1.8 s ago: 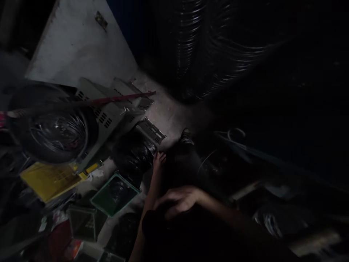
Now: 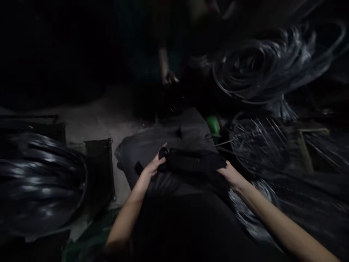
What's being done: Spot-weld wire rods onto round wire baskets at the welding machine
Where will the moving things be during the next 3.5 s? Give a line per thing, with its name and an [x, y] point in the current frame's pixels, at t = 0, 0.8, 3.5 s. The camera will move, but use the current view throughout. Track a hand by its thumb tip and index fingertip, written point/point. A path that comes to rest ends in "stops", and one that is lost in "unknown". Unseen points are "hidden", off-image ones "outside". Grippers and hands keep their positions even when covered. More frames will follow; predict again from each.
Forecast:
black fabric pouch: [194, 164] [235, 205] outside
left hand: [168, 157]/[169, 147] [221, 219]/[226, 205] outside
right hand: [211, 165]/[205, 161] [279, 210]/[270, 191] outside

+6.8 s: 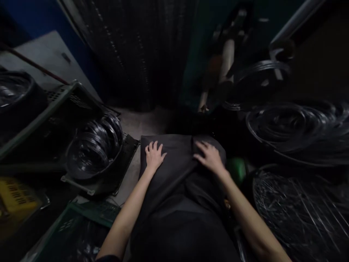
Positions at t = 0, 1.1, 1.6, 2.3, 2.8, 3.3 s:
dark gray protective cloth: hidden hidden [174, 151] [197, 214] [178, 194] [180, 174]
left hand: [164, 152]/[162, 146] [157, 150]/[155, 143] [192, 181]/[187, 171] [181, 163]/[180, 159] [181, 166]/[179, 157] [172, 158]/[167, 149]
right hand: [194, 160]/[195, 153] [228, 157]/[229, 153] [205, 173]/[205, 171] [195, 164]/[195, 157] [224, 142]/[223, 137] [207, 196]/[207, 183]

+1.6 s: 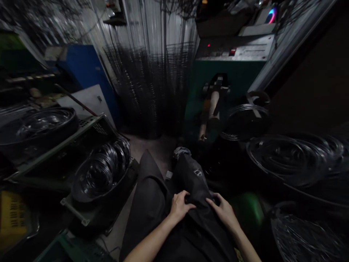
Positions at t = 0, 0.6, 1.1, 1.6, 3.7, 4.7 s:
dark gray protective cloth: [180, 178] outside [184, 238] [187, 209] [187, 209] [199, 221]
round wire welding jig: outside outside outside outside outside [275, 205]
left hand: [196, 209]/[190, 198] [184, 188]/[184, 184] [184, 191]/[182, 181] [175, 182]/[171, 171] [203, 195]/[206, 188] [190, 181]/[190, 174]
right hand: [208, 200]/[209, 199] [198, 190]/[198, 183] [224, 169]/[224, 164] [210, 226]/[209, 209] [223, 222]/[221, 211] [279, 195]/[284, 176]

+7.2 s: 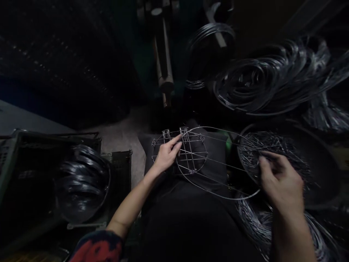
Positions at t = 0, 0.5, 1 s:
wire ring with cross rods: [219, 162] [176, 151] [179, 150]
left hand: [180, 142]/[180, 133] [146, 147]/[145, 140] [153, 146]/[152, 139]
right hand: [256, 156]/[256, 151] [195, 131]/[191, 128] [203, 137]/[199, 131]

